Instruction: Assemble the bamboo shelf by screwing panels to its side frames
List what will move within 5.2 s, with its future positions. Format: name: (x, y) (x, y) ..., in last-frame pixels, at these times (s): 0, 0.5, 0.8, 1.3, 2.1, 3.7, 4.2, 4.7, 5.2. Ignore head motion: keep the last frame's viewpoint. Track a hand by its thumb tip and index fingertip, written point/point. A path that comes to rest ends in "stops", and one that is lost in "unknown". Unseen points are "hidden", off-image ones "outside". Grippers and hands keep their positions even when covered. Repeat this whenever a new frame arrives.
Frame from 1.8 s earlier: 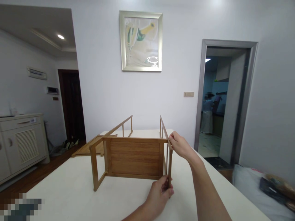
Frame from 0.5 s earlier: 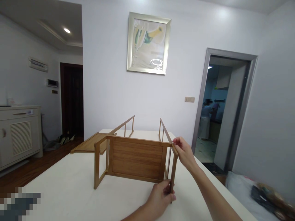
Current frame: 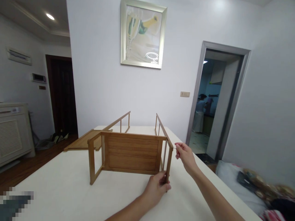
bamboo ladder side frame: (163, 144) (164, 149) (164, 149) (164, 149) (168, 151) hidden (176, 148) (171, 147) (166, 149)
bamboo panel with attached side frame: (132, 153) (132, 153) (132, 153) (132, 153) (132, 153) (138, 156) (135, 150) (136, 150) (133, 148)
left hand: (171, 187)/(171, 178) (171, 186)/(170, 177) (170, 186)/(171, 176) (172, 188)/(173, 177) (174, 193)/(173, 187) (158, 185)/(156, 184) (148, 185)/(148, 181) (152, 179)/(141, 169) (143, 177)/(138, 168)
right hand: (176, 145)/(175, 145) (173, 178)/(172, 175) (174, 175)/(172, 172) (168, 168)/(168, 169) (166, 163)/(168, 168) unknown

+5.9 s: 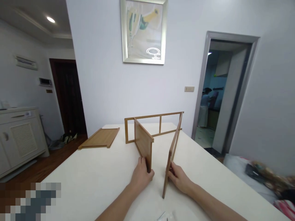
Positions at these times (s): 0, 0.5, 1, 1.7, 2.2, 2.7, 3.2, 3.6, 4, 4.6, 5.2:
bamboo ladder side frame: (173, 150) (180, 150) (193, 152) (181, 153) (185, 152) (184, 152) (184, 153) stops
left hand: (150, 169)/(147, 163) (144, 168)/(145, 166) (147, 167)/(144, 163) (128, 157)/(131, 168) (128, 155)/(132, 166) (126, 158)/(131, 170) stops
right hand: (165, 169)/(167, 171) (166, 172)/(167, 172) (158, 171)/(158, 170) (142, 174)/(144, 172) (149, 165)/(152, 169) (149, 166)/(151, 170) (150, 166)/(151, 171) (155, 161)/(156, 163) (158, 167)/(156, 160) (150, 162)/(154, 159) (146, 152)/(145, 152)

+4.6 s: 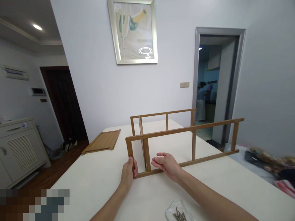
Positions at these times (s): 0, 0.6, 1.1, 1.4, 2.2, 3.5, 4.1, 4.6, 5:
metal screw: hidden (147, 149) (143, 140) (142, 139) (140, 138) (141, 141) (143, 139) stops
right hand: (154, 157)/(158, 154) (149, 148)/(149, 148) (144, 141)/(143, 142) (143, 140)/(142, 141) (145, 139)/(137, 140) (145, 142)/(141, 143) (145, 141)/(143, 143) (145, 138)/(142, 140) (145, 138)/(142, 139)

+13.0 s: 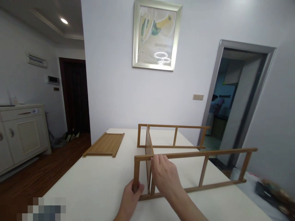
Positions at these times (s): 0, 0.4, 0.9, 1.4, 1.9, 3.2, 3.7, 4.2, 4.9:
bamboo ladder side frame: (196, 172) (197, 172) (199, 171) (203, 173) (202, 174) (204, 174) (203, 174) (202, 172) (199, 172)
metal screw: (151, 158) (158, 158) stops
metal screw: hidden hidden hidden hidden hidden (157, 203) (156, 200) (155, 199) (156, 197)
left hand: (144, 182)/(140, 187) (142, 198)/(143, 192) (150, 205)/(149, 200) (148, 199)/(148, 196) (147, 199)/(146, 195) (146, 199)/(147, 196) (145, 199)/(147, 197) (145, 197)/(146, 193) (147, 193)/(143, 185)
right hand: (155, 160)/(154, 165) (172, 187)/(174, 191) (184, 194)/(181, 195) (183, 196)/(181, 193) outside (158, 207)/(158, 209) (157, 201)/(156, 203) (158, 201)/(159, 199) (159, 199)/(156, 196)

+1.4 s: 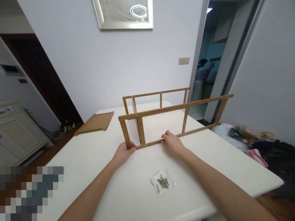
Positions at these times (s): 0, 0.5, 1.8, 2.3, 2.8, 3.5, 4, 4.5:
left hand: (135, 148)/(135, 147) (134, 148)/(134, 147) (133, 149)/(135, 147) (133, 149)/(134, 148) (133, 148)/(134, 146) (134, 145)/(131, 142) (136, 145)/(136, 142) (136, 144)/(136, 142)
right hand: (163, 141)/(162, 140) (167, 181)/(160, 178) (144, 151)/(143, 153) (143, 149)/(143, 150) (144, 149)/(145, 147) (144, 147)/(142, 146) (141, 148)/(142, 149) (141, 148)/(142, 149)

